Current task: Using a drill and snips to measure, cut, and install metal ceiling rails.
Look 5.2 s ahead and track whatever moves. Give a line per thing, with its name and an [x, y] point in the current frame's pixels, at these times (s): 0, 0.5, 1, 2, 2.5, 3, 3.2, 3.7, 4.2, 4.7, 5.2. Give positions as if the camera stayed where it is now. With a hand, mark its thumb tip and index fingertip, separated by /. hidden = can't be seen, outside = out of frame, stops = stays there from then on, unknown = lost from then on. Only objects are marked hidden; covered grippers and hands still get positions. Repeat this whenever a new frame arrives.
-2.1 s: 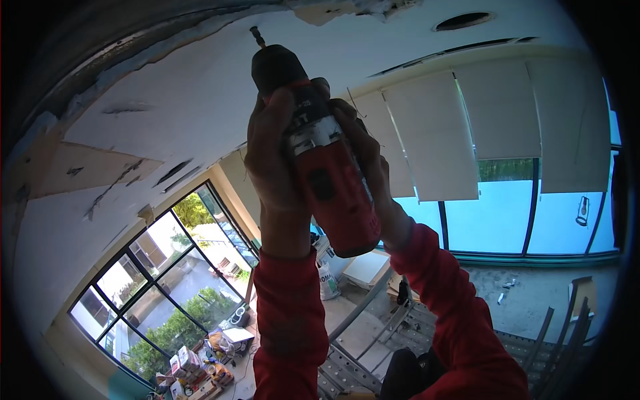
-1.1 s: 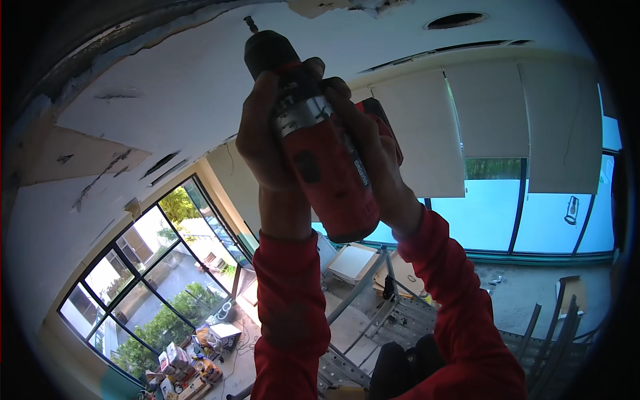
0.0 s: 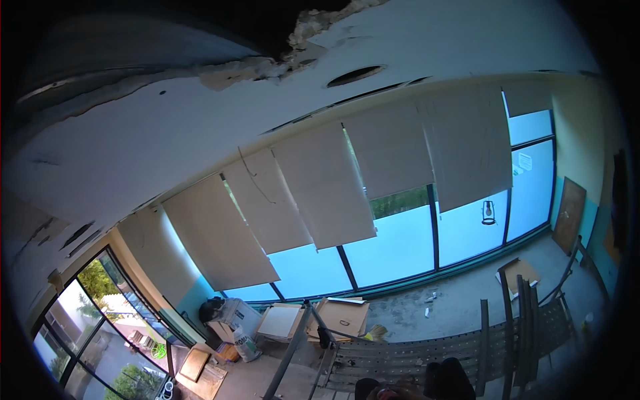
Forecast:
red and black cordless drill: [385, 375] [411, 390] outside outside outside outside outside hidden hidden hidden hidden
round tan board with yellow strip: hidden hidden hidden outside outside outside outside [353, 369] [373, 370] stops
left hand: [370, 375]/[381, 376] [395, 365]/[405, 367] [336, 384]/[348, 380] outside outside outside outside [350, 389]/[342, 387] outside/[384, 390] outside [433, 398]/[431, 389]
right hand: outside/[393, 385] outside/[425, 382] outside/[429, 387] outside/[446, 384] outside/[451, 391] outside/[452, 391] outside/[448, 393] outside/[457, 391] outside/[452, 393] [461, 391]/[474, 377] [459, 395]/[472, 382]

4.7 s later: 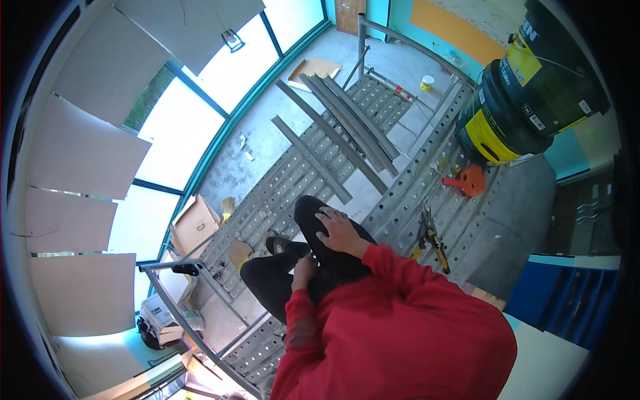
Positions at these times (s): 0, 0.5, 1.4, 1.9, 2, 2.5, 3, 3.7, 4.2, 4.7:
grey metal ceiling rail: [311, 159] [311, 159] [311, 159] [311, 159] [311, 159] [311, 159] [312, 156] [308, 155] [252, 181] [226, 276]
left hand: [314, 257]/[314, 252] [306, 244]/[297, 236] [263, 244]/[258, 242] [274, 254]/[260, 253] [276, 254]/[257, 253] [270, 262]/[256, 264] [270, 269]/[259, 269] [272, 262]/[262, 261] [263, 261]/[242, 256] [253, 265]/[245, 246]
right hand: [319, 232]/[317, 210] [319, 238]/[321, 216] [318, 224]/[316, 206] [314, 219]/[312, 200] [311, 213]/[313, 193] [299, 207]/[301, 201] [349, 206]/[362, 187] [339, 194]/[351, 183] [314, 200]/[316, 183] [305, 246]/[293, 234]

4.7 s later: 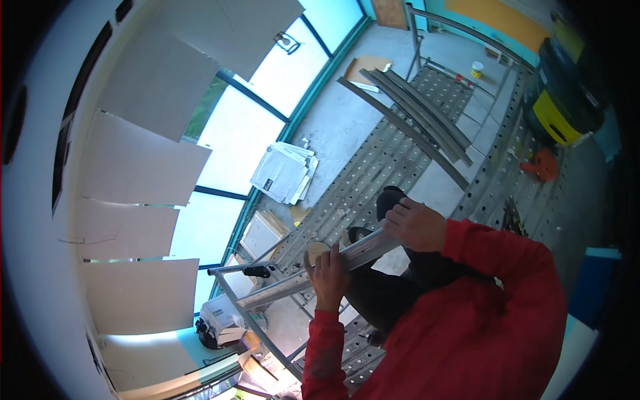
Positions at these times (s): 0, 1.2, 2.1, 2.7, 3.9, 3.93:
grey metal ceiling rail: [318, 272] [332, 262] [358, 274] [356, 267] [374, 267] [377, 266]
left hand: [342, 260]/[334, 240] [346, 277]/[322, 267] [362, 281]/[346, 263] [362, 273]/[344, 253] [374, 265]/[373, 255] [378, 265]/[378, 252]
right hand: [400, 235]/[389, 224] [498, 316]/[494, 315] [511, 316]/[512, 305] [507, 320]/[510, 309] [491, 246]/[524, 221] [491, 247]/[524, 222]

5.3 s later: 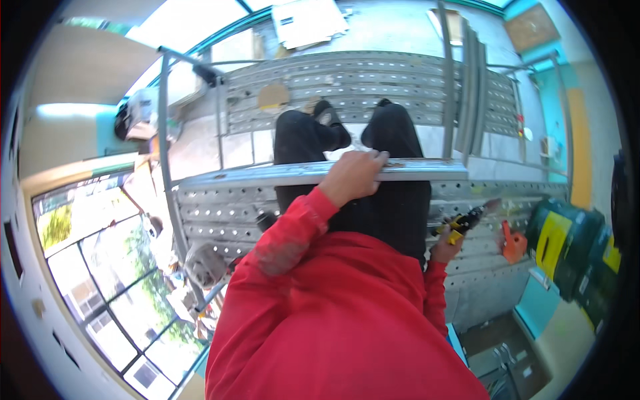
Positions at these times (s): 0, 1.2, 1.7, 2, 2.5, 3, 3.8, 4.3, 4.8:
grey metal ceiling rail: [320, 173] [338, 163] [341, 160] [342, 158] [341, 160] [341, 160] [319, 155] [425, 141] [417, 141]
yellow-handled tin snips: [465, 221] [443, 213] [434, 203] [435, 203] [435, 204] [437, 201] [424, 198] [432, 164] [428, 171]
left hand: [372, 178]/[383, 153] [399, 159]/[405, 152] [397, 154]/[403, 149] [397, 154]/[403, 149] [397, 156]/[404, 149] [397, 154]/[403, 149] [397, 150]/[400, 145] [397, 140]/[401, 136] [393, 137]/[396, 133]
right hand: [447, 226]/[457, 218] [425, 233]/[434, 222] [419, 235]/[429, 223] [419, 235]/[429, 223] [421, 237]/[430, 224] [421, 235]/[430, 220] [412, 216]/[415, 212] [415, 197]/[415, 190] [412, 200]/[413, 189]

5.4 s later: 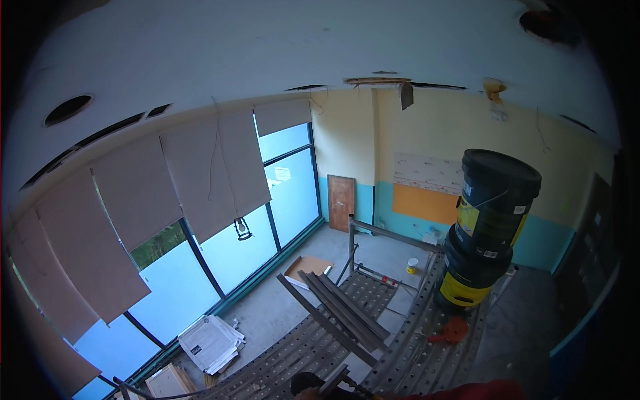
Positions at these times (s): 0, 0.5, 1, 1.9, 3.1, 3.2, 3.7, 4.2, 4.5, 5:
grey metal ceiling rail: [333, 380] hidden hidden hidden hidden hidden [339, 373] [334, 374] [333, 380] outside
left hand: [316, 393]/[319, 390] [314, 395]/[316, 391] [314, 395]/[315, 391] [311, 399]/[313, 392] [336, 386]/[328, 388] [337, 386]/[330, 387] [333, 383]/[335, 374] [329, 385]/[330, 375] stops

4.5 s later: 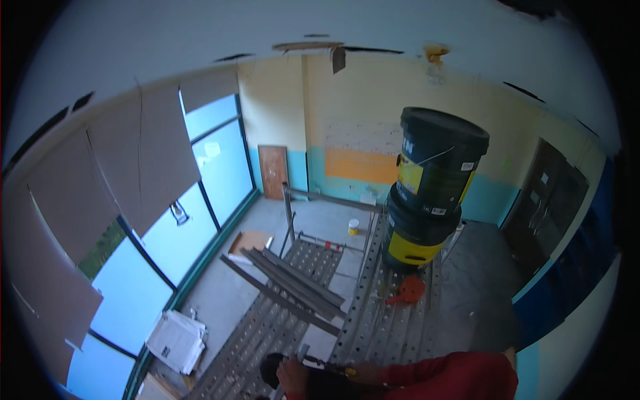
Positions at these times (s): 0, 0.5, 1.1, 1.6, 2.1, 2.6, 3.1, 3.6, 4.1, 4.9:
grey metal ceiling rail: [301, 355] outside outside outside outside outside outside outside outside outside

